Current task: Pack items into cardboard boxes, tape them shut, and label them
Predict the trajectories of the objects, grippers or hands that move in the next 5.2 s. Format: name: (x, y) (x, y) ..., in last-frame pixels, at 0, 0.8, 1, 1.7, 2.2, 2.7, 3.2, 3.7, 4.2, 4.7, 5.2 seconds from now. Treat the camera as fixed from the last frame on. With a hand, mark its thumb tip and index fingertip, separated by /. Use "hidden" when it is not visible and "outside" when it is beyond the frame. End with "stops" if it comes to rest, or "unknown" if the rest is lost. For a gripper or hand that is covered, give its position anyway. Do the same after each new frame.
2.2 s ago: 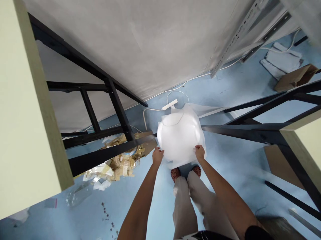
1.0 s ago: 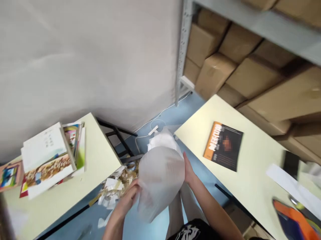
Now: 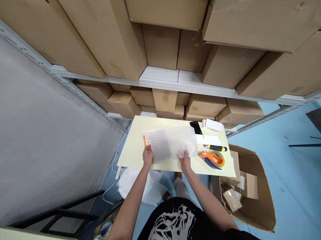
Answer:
translucent white foam wrap sheet: (171, 143) (174, 144) (173, 145) (180, 139) (167, 141) (165, 141) (147, 143) (154, 142) (163, 143) (164, 145) (156, 140)
black and orange magazine: (156, 144) (129, 141) (141, 135) (165, 146) (164, 145) (163, 145) (150, 147) (155, 146) (163, 147) (164, 148) (157, 143)
left hand: (152, 147)/(151, 146) (122, 142)/(122, 144) (131, 137)/(130, 139) (156, 145)/(156, 149) (162, 147)/(162, 143) (164, 144)/(165, 145) (154, 144)/(149, 143) unknown
right hand: (186, 150)/(185, 146) (182, 148)/(180, 148) (180, 148)/(178, 148) (180, 147)/(182, 142) (166, 160)/(165, 151) (168, 144)/(169, 143) (152, 146)/(150, 144) (158, 140)/(154, 144) (168, 137)/(165, 140) (171, 138)/(167, 143) (160, 137)/(160, 137)

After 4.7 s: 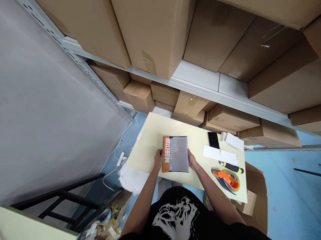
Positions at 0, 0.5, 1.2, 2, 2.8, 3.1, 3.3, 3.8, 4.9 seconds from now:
translucent white foam wrap sheet: (178, 154) (172, 149) (167, 129) stops
black and orange magazine: (175, 154) (170, 149) (162, 131) stops
smartphone: (214, 140) (214, 140) (214, 140) (214, 140) (214, 140) (214, 140) (212, 138) (209, 136) (214, 140)
left hand: (164, 150)/(164, 151) (158, 144)/(160, 144) (164, 140)/(165, 134) (147, 136)/(149, 134) (186, 139)/(186, 133) (189, 147)/(192, 142) (189, 159)/(191, 154) (187, 162)/(188, 157) (185, 180)/(187, 173)
right hand: (187, 148)/(181, 151) (177, 146)/(176, 145) (169, 131)/(170, 131) (174, 146)/(173, 144) (205, 163)/(202, 160) (218, 154)/(217, 150) (212, 143)/(216, 142) (204, 139)/(211, 138) (202, 179)/(197, 180)

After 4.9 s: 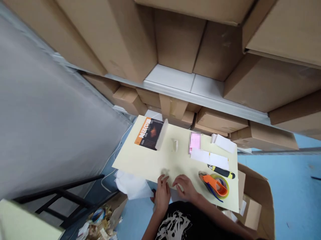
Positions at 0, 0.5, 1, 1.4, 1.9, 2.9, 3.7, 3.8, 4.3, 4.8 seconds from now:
left hand: (165, 185)/(168, 177) (119, 235)/(126, 224) outside unknown
right hand: (177, 184)/(172, 185) outside outside unknown

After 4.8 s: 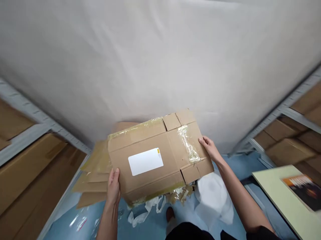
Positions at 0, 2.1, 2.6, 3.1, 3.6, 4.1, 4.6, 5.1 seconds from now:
cardboard box with white label and old tape: (160, 157) outside outside outside outside outside outside outside
left hand: (119, 167)/(120, 163) outside outside outside outside outside outside outside

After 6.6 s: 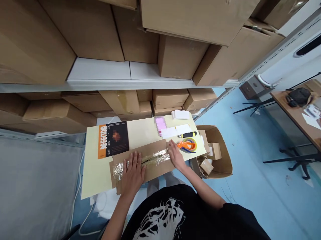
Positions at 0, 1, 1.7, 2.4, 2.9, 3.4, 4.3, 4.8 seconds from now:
cardboard box with white label and old tape: (143, 165) (145, 165) (138, 173) stops
orange and blue tape dispenser: (187, 145) (182, 148) (159, 163) (160, 160) (155, 161) (137, 165) (158, 161) (158, 159)
left hand: (145, 166)/(141, 153) (145, 165)/(141, 153) (128, 172)/(132, 160) (137, 174)/(141, 161) (112, 173)/(116, 173) (111, 178)/(115, 179) (109, 176)/(112, 179) (108, 177)/(112, 174)
right hand: (171, 150)/(171, 141) (184, 156)/(182, 141) (160, 169)/(155, 153) (158, 165)/(154, 151) (155, 166)/(152, 153) (150, 166)/(137, 157) (171, 158)/(154, 154) (171, 155)/(155, 152)

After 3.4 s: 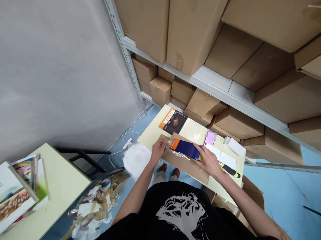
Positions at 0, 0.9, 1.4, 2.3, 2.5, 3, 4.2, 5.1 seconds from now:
cardboard box with white label and old tape: (185, 159) (185, 159) (185, 159) (185, 159) (185, 159) (185, 159) (184, 154) (188, 153)
orange and blue tape dispenser: (187, 149) (201, 160) (199, 159) (194, 154) (193, 154) (200, 153) (190, 154) (214, 155)
left hand: (166, 141)/(166, 144) (167, 139)/(167, 143) (169, 139)/(170, 140) (161, 143)/(162, 146) (165, 145)/(168, 144) (163, 138)/(165, 139) (165, 147)/(166, 147) (175, 159)/(176, 138)
right hand: (196, 158)/(194, 144) (217, 168)/(208, 153) (214, 167)/(206, 152) (212, 161)/(200, 146) (210, 161)/(199, 147) (213, 160)/(207, 147) (207, 161)/(196, 146) (222, 161)/(215, 147)

